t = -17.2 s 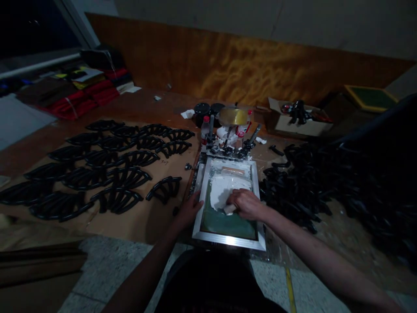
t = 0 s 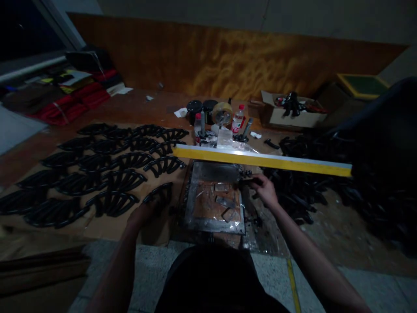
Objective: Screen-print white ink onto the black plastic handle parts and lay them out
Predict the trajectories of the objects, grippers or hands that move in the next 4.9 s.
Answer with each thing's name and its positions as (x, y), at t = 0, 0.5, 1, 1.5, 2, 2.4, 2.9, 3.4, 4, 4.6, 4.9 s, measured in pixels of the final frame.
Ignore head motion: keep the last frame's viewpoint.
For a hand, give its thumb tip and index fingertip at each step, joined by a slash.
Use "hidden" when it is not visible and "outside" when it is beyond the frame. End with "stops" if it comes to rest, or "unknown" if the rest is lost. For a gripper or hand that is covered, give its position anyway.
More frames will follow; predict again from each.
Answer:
aluminium screen-printing frame with yellow edge: (245, 156) (237, 182) (224, 196) (224, 196) (235, 190) (247, 157) (247, 157) (247, 157) (225, 196) stops
small ink squeegee: (224, 139) (224, 139) (219, 179) (217, 203) (227, 139) (227, 139) (227, 139) (227, 139) (227, 139) (225, 183) (217, 182)
black plastic handle: (180, 201) (143, 208) stops
black plastic handle: (248, 183) hidden hidden hidden hidden (220, 194) (137, 224) (138, 217) stops
black plastic handle: hidden hidden hidden hidden hidden hidden (265, 184) (222, 193) hidden hidden hidden
right hand: (251, 184)/(247, 176) (244, 190)/(241, 193) (222, 184)/(220, 182) (224, 205)/(219, 203) (258, 149)/(257, 145) (225, 197)/(225, 194) (262, 186)/(262, 185) (228, 194)/(221, 192) (252, 169)/(251, 161) (229, 186)/(229, 184) (219, 185)/(219, 185)

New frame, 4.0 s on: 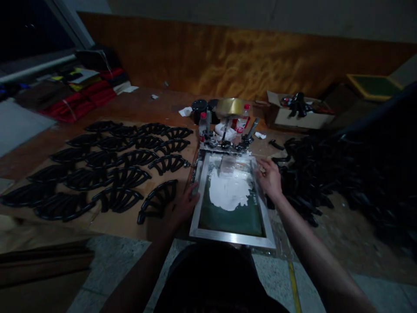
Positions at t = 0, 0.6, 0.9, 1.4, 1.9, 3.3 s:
aluminium screen-printing frame with yellow edge: (230, 196) (227, 195) (228, 196) (229, 196) (229, 196) (274, 161)
small ink squeegee: (228, 165) (230, 183) (222, 181) (228, 197) (224, 168) (234, 135)
left hand: (198, 193)/(197, 185) (200, 195)/(201, 189) (200, 196)/(202, 189) (201, 196)/(202, 190) (200, 193)/(198, 186) (167, 207)/(159, 202)
right hand: (256, 170)/(256, 162) (233, 185)/(233, 184) (224, 184)/(223, 185) (230, 200)/(226, 201) (223, 174)/(220, 161) (229, 195)/(232, 195)

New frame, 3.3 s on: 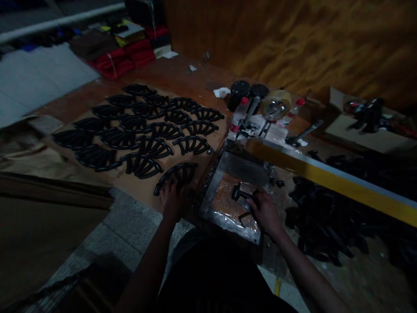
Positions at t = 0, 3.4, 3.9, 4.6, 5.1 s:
fan-shaped bunch of black handles: (176, 177) (178, 176) (178, 176) (183, 173) (186, 168)
left hand: (182, 188)/(176, 181) (187, 188)/(184, 183) (187, 188)/(185, 183) (193, 185)/(190, 177) (195, 181)/(193, 173)

